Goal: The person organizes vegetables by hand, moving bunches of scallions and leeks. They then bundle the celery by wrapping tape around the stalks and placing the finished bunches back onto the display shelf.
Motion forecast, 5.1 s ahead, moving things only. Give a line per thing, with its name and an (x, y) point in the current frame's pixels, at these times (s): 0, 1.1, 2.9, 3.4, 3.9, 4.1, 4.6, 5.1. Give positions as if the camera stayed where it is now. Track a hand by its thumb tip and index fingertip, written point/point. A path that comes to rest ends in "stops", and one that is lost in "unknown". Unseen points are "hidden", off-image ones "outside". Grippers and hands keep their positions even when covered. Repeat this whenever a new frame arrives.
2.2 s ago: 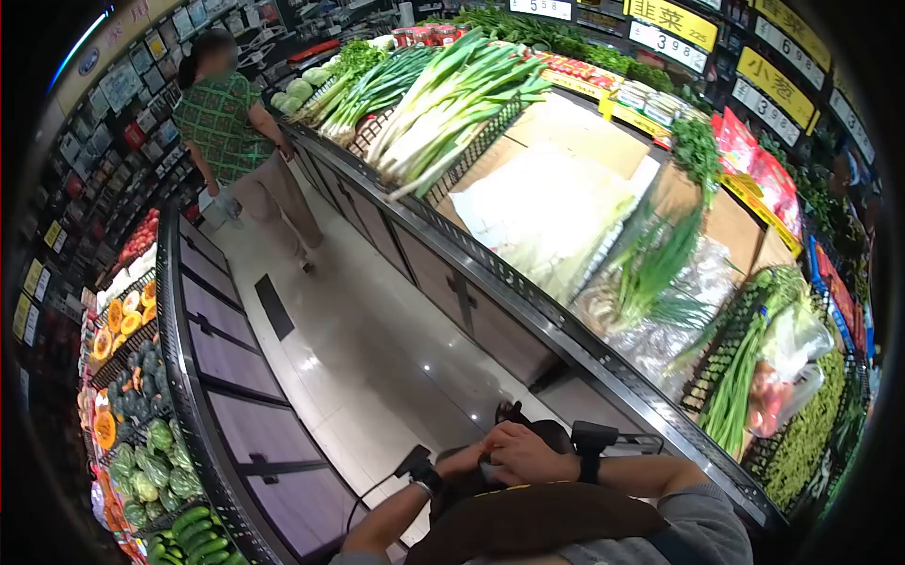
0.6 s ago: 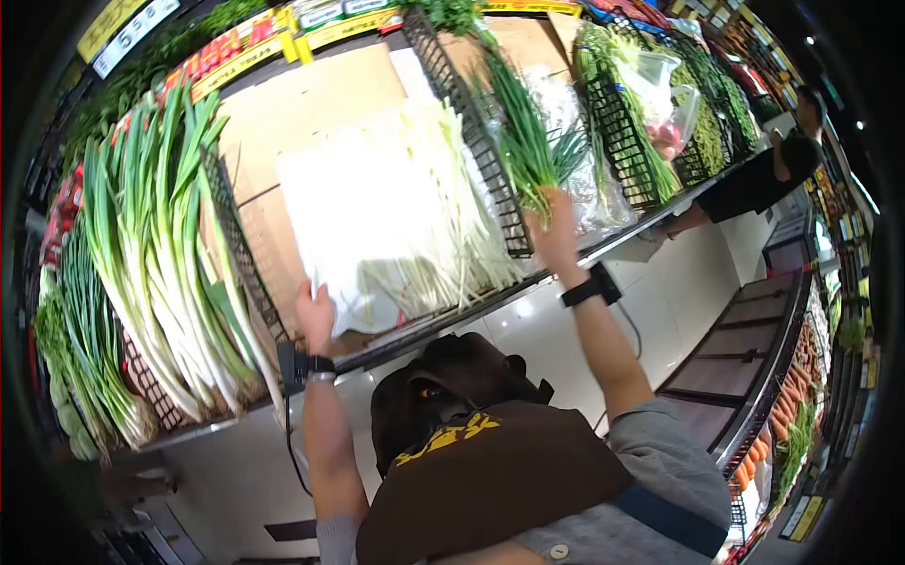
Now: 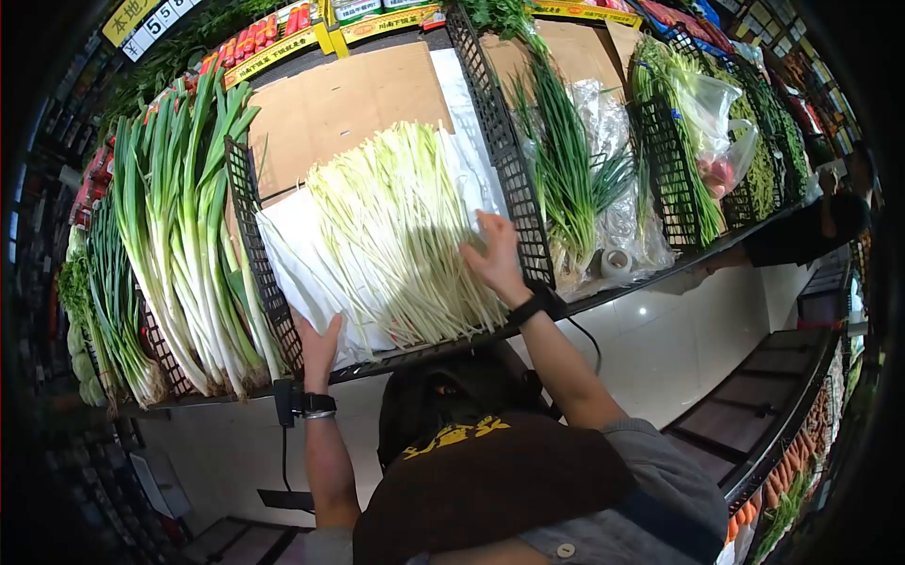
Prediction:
roll of clear tape: (617, 263) (617, 263) hidden hidden hidden hidden (232, 372) (232, 372)
pile of yellow chives on white sheet: (396, 237) (384, 223) (344, 237) stops
left hand: (334, 315)/(307, 302) (339, 294)/(297, 271) unknown
right hand: (463, 248)/(487, 209) (458, 269)/(476, 255) unknown

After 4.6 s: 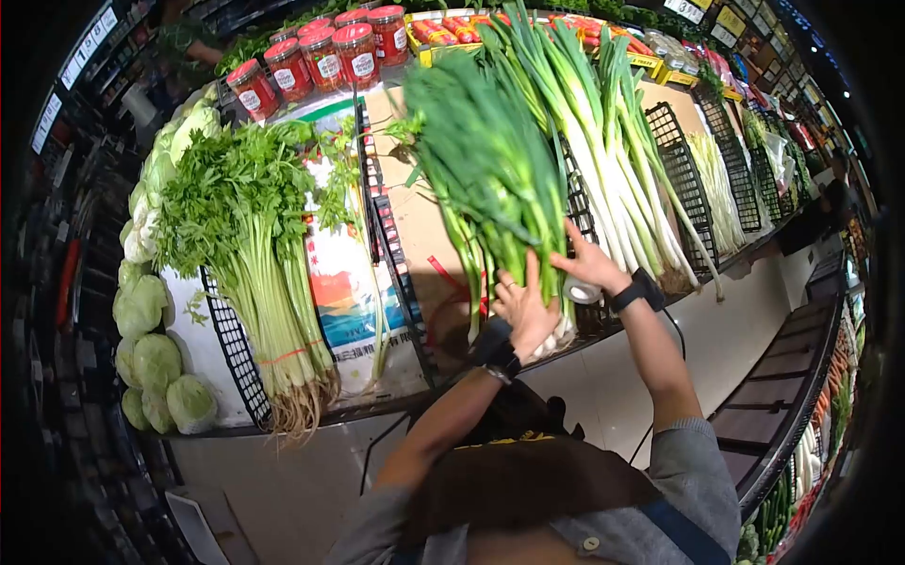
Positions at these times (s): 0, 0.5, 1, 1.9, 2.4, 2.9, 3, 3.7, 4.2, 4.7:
bunch of dark green scallions: (502, 198) (489, 212) (478, 202) stops
celery bunch: (262, 282) (262, 282) (262, 282) (256, 284) (267, 196) (351, 254) stops
celery bunch: hidden hidden hidden (229, 300) (229, 300) (229, 300) (229, 300) (229, 300) (249, 284) (247, 305)
red rubber band: (281, 357) (281, 357) (281, 357) (270, 321) (262, 289) (353, 332) stops
left hand: (544, 299)/(516, 250) (498, 261)/(440, 241) (436, 288)/(402, 256) (264, 353)/(242, 311) (236, 296)/(229, 230) (244, 363)/(216, 339) (235, 366)/(210, 346) (221, 369)/(199, 344) (272, 326)/(258, 317) (209, 343)/(213, 347)
right hand: (549, 261)/(567, 218) (561, 250)/(573, 200) (548, 239)/(548, 205) (350, 361)/(351, 335) (371, 320)/(371, 301) (324, 321)/(319, 283) (286, 321)/(275, 294) (247, 311)/(242, 309) (274, 365)/(273, 351) (276, 365)/(273, 351)

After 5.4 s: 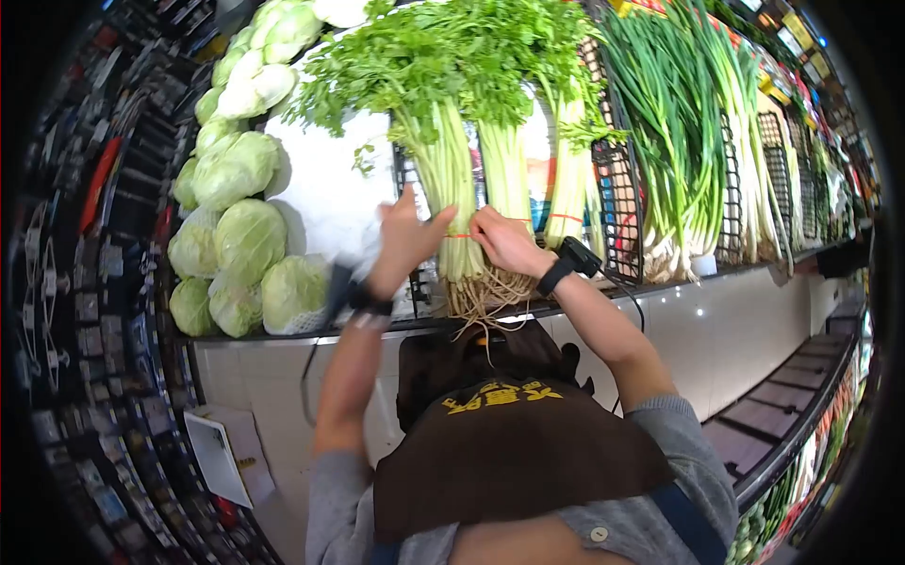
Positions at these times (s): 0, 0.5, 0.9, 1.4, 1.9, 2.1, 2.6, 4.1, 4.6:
celery bunch: (441, 162) (443, 152) (487, 100) (480, 133) (438, 123) (444, 139) (444, 148) (432, 153) (432, 153)
red rubber band: (460, 234) (498, 217) (544, 197) (511, 227) (482, 240) (490, 245) (476, 323) hidden hidden
left hand: (442, 208)/(406, 186) (488, 200)/(428, 186) (513, 120)/(502, 102) (474, 174)/(475, 162) (476, 174)/(439, 145) (468, 160)/(437, 135) (468, 164)/(426, 144) (487, 187)/(485, 176) (527, 199)/(494, 198)
right hand: (479, 235)/(478, 232) (469, 257)/(478, 254) (504, 250)/(511, 247) (472, 257)/(471, 251) (488, 246)/(504, 236) (511, 270)/(523, 266) (461, 367)/(470, 361) (549, 245)/(549, 233) (529, 220)/(534, 215)

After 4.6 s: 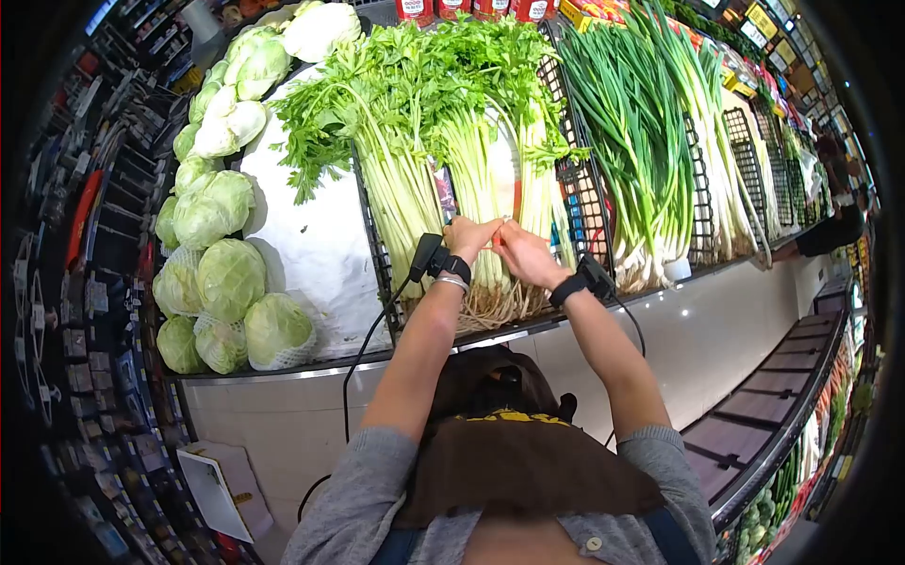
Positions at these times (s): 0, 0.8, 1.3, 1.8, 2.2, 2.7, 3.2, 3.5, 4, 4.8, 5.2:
celery bunch: (534, 162) (534, 162) (534, 162) (534, 162) (534, 162) (537, 168) (548, 153) (546, 144) (545, 140) (531, 179) (531, 179)
celery bunch: (471, 169) (476, 169) (477, 169) (498, 152) (481, 180) stops
red rubber band: (487, 246) (490, 245) (494, 249) (614, 380) (608, 333) (586, 244) hidden hidden hidden hidden hidden
red rubber band: (535, 240) (535, 240) (535, 240) (535, 240) (535, 240) (541, 235) (557, 236) (563, 233) (651, 339) (414, 444) (281, 468)
left hand: (495, 223)/(463, 225) (502, 210)/(489, 214) (508, 199)/(509, 196) (503, 159)/(519, 164) (509, 220)/(476, 189) (554, 219)/(540, 206) (569, 212)/(557, 195) (566, 203)/(549, 191) (570, 177)/(554, 168) (452, 415)/(437, 386) (278, 483)/(273, 476)
right hand: (497, 245)/(502, 239) (515, 245)/(520, 240) (521, 255)/(527, 246) (610, 380)/(613, 379) (608, 338)/(615, 318) (589, 248)/(595, 223) (573, 235)/(576, 231) (579, 240)/(583, 238) (645, 343)/(649, 341) (454, 398)/(442, 393) (291, 480)/(278, 466)

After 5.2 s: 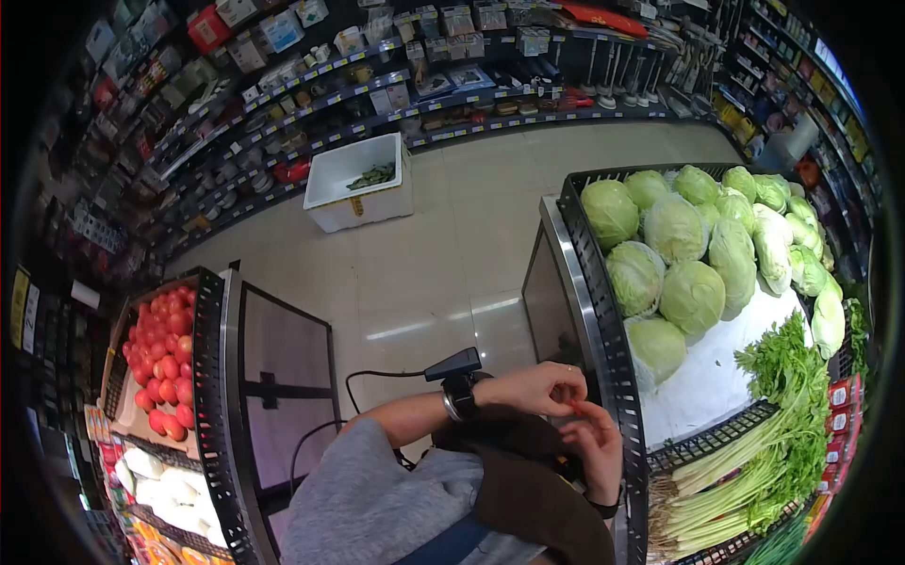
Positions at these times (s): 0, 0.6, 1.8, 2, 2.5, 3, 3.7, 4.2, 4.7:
roll of clear tape: outside outside outside outside outside outside outside hidden (707, 561)
celery bunch: (728, 463) (728, 463) (728, 463) (728, 463) (741, 455) (742, 445) (724, 492) stops
small celery bunch: hidden hidden hidden hidden hidden hidden (731, 463) (737, 476) (740, 444)
red rubber band: (577, 405) (548, 204) (715, 380) (654, 403) (644, 404) (635, 404) stops
left hand: (569, 411)/(573, 400) (582, 202)/(579, 192) (722, 377)/(721, 386) (665, 405)/(665, 413) (702, 496)/(717, 457) (707, 483)/(725, 436) (690, 511)/(693, 465) (698, 510)/(703, 501) (691, 492)/(688, 481)
right hand: (578, 428)/(581, 404) (672, 433)/(671, 422) outside outside outside outside outside unknown

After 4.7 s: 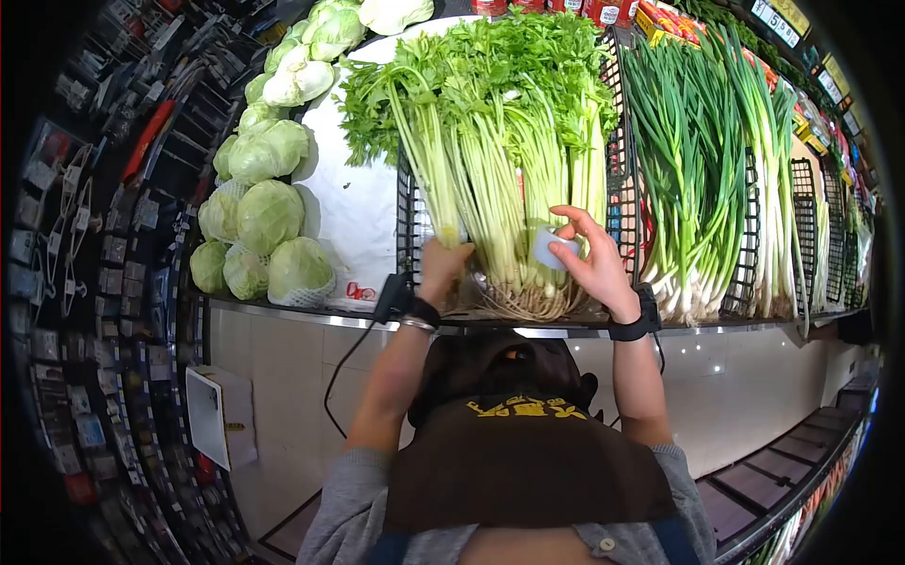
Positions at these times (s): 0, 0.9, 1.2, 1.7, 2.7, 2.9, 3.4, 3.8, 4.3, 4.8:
roll of clear tape: (556, 250) (569, 232) (569, 232) (567, 234) (563, 238) (545, 247) (504, 233) (517, 238) (511, 254) (499, 261)
celery bunch: (542, 191) (542, 191) (542, 191) (552, 172) (538, 182) stops
celery bunch: (492, 198) (492, 198) (492, 198) (521, 176) (475, 181) stops
small celery bunch: (430, 169) (422, 179) (401, 148) (337, 80) (457, 164) (452, 168) (453, 171) (451, 150) (453, 160) (472, 160)
left hand: (468, 246)/(457, 245) (458, 251)/(456, 242) (430, 228)/(437, 219) (340, 165)/(370, 139) (478, 252)/(480, 245) (472, 254)/(473, 247) (479, 245)/(483, 238) (481, 247)/(481, 244) (481, 247)/(478, 240) (483, 250)/(479, 234)
right hand: (559, 246)/(561, 212) (444, 294)/(460, 296) (454, 252)/(457, 253) (497, 190)/(504, 182) (576, 248)/(564, 221) (562, 240)/(552, 209) (527, 236)/(519, 218) (525, 230)/(533, 193) (500, 277)/(508, 212) (491, 281)/(491, 230)

